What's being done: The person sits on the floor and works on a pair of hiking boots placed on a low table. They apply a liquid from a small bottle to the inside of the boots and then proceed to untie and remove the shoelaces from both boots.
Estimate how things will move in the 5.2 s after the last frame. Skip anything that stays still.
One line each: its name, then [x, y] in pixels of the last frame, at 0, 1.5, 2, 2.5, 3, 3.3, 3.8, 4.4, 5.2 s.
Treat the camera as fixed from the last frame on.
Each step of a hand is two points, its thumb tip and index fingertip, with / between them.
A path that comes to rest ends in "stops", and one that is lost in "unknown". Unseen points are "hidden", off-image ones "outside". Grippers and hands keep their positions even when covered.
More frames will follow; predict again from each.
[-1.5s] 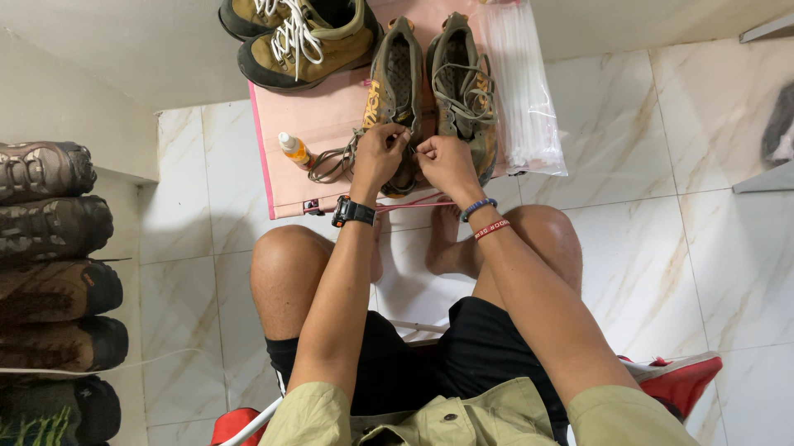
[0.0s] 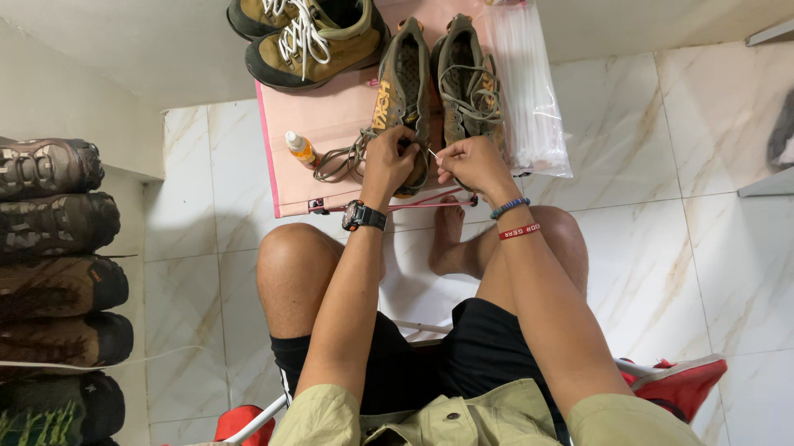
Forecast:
right hand: [445, 163]/[436, 159] [428, 161]/[424, 160] [430, 154]/[427, 154] [425, 157]/[420, 157] [434, 157]/[429, 151] [443, 157]/[436, 150] [439, 159]/[434, 155] [435, 163]/[430, 160] [442, 171]/[436, 170]

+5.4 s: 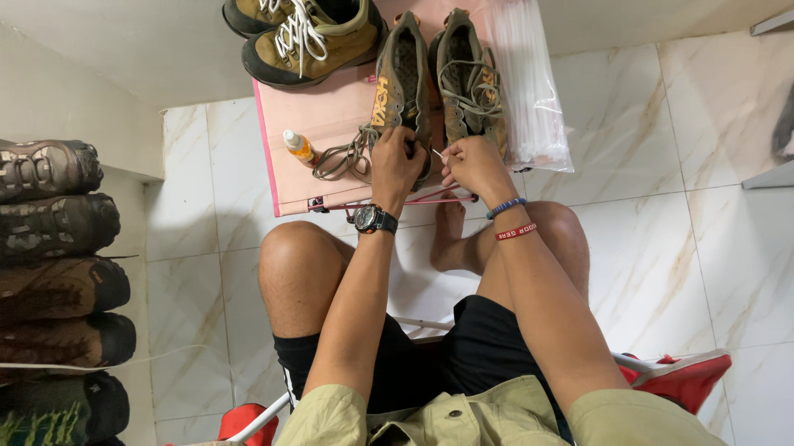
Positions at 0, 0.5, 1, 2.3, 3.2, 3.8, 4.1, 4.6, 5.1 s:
right hand: [451, 161]/[443, 160] [438, 155]/[431, 153] [430, 154]/[424, 157] [443, 150]/[439, 148] [445, 139]/[440, 140] [426, 129]/[441, 155] [421, 122]/[437, 155] [434, 124]/[440, 151] [436, 128]/[439, 154]

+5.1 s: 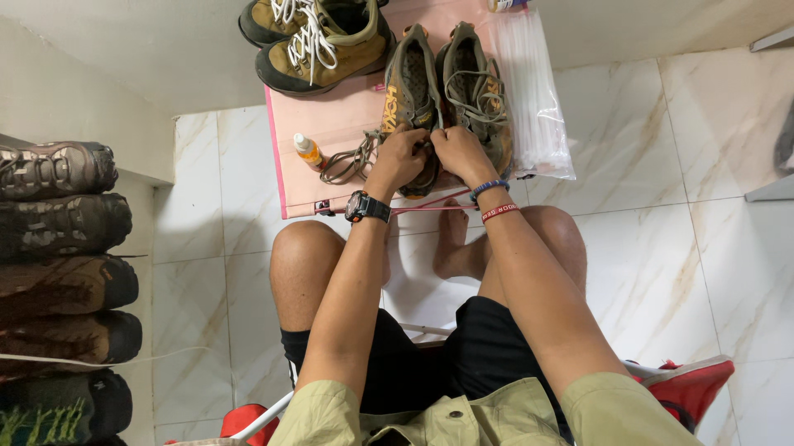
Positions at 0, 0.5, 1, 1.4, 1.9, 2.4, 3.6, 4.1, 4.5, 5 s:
left hand: [424, 150]/[432, 144] [426, 146]/[429, 142] [438, 160]/[424, 142] [421, 152]/[425, 141] [423, 146]/[427, 140] [424, 148]/[425, 143] [423, 144]/[427, 139] [420, 141]/[423, 136] [421, 145]/[429, 137] [413, 148]/[433, 137]
right hand: [441, 133]/[444, 158] [440, 135]/[446, 153] [449, 148]/[451, 144] [449, 160]/[446, 159] [445, 163]/[440, 163] [442, 161]/[437, 161] [437, 155]/[439, 158] [431, 158]/[426, 160] [438, 152]/[438, 154] [440, 147]/[441, 157]

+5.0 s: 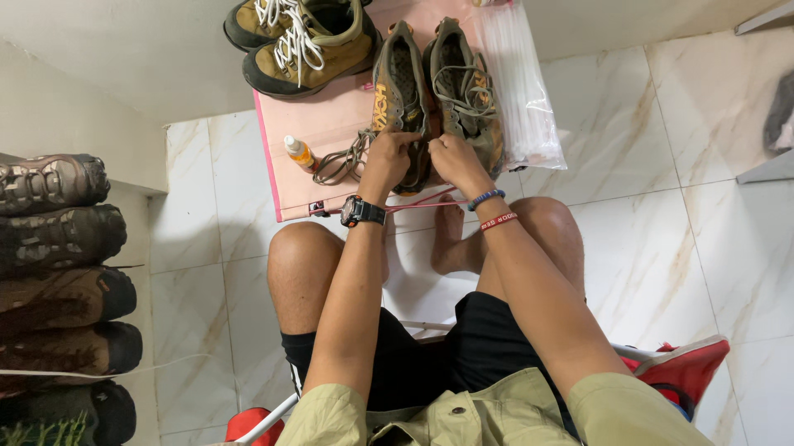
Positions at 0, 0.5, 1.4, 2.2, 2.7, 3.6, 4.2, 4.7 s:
loose olive shoelace: [345, 161] [341, 162] [342, 162] [325, 171] [327, 170] [393, 140] [381, 137] [414, 117]
left hand: [403, 146]/[422, 133] [408, 142]/[418, 138] [415, 137]/[411, 129] [373, 110]/[375, 108] [374, 145]/[370, 126] [335, 99]/[347, 93] [372, 106]/[379, 104] [366, 122]/[375, 133]
right hand: [429, 143]/[431, 153] [433, 130]/[435, 153] [433, 131]/[438, 150] [429, 131]/[436, 150] [414, 141]/[415, 141] [475, 69]/[469, 113] [400, 115]/[402, 126] [479, 94]/[482, 118]

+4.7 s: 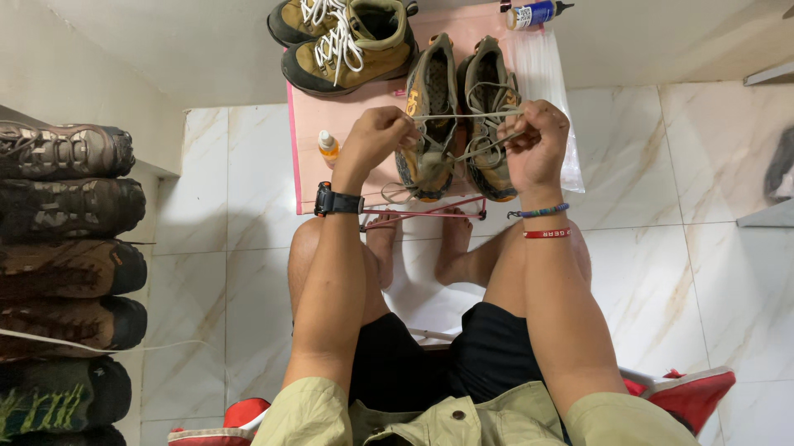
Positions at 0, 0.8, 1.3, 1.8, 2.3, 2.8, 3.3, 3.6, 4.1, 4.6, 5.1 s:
loose olive shoelace: [457, 124] [423, 145] [422, 162] [423, 181] [424, 184] [420, 187] stops
left hand: [407, 124]/[414, 136] [409, 96]/[404, 99] [432, 133]/[434, 137] [406, 158]/[408, 155] [409, 154]/[407, 149] stops
right hand: [525, 109]/[525, 132] [447, 128]/[446, 124] [442, 117]/[440, 119] [445, 159]/[438, 147] [438, 161]/[435, 157] [429, 165]/[427, 167] stops

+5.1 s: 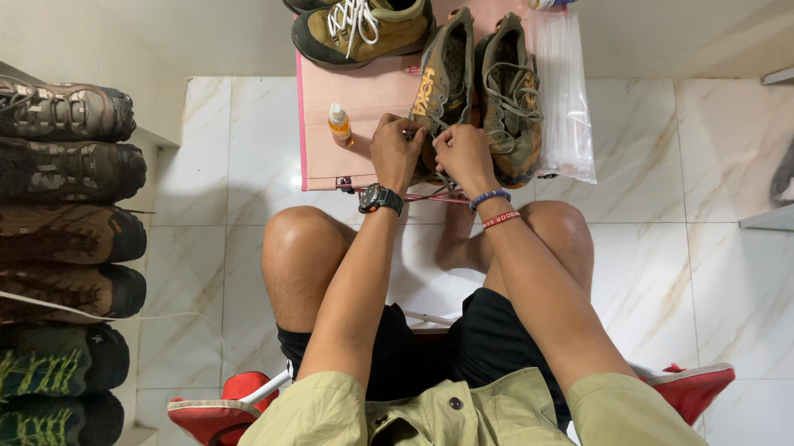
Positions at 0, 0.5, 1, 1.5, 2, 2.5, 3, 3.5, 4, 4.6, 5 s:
loose olive shoelace: [428, 168] [423, 174] [426, 188] [433, 189] [437, 183] [439, 184] [437, 187] [437, 188] [438, 189] [429, 197] [421, 223]
left hand: [423, 130]/[421, 127] [420, 133]/[420, 128] [419, 152]/[419, 154] [437, 146]/[425, 137] [421, 136]/[420, 137] [417, 139]/[412, 140] [419, 141]/[415, 152] [427, 141]/[417, 147] [428, 138]/[426, 146] [426, 147]/[426, 149] [431, 136]/[424, 145]
right hand: [438, 144]/[435, 149] [431, 137]/[434, 146] [426, 138]/[434, 136] [428, 127]/[431, 132] [441, 130]/[432, 135] [444, 129]/[443, 122] [441, 125]/[439, 121] [441, 123]/[438, 121] [440, 125]/[442, 118] [447, 132]/[440, 122] [452, 116]/[447, 110]

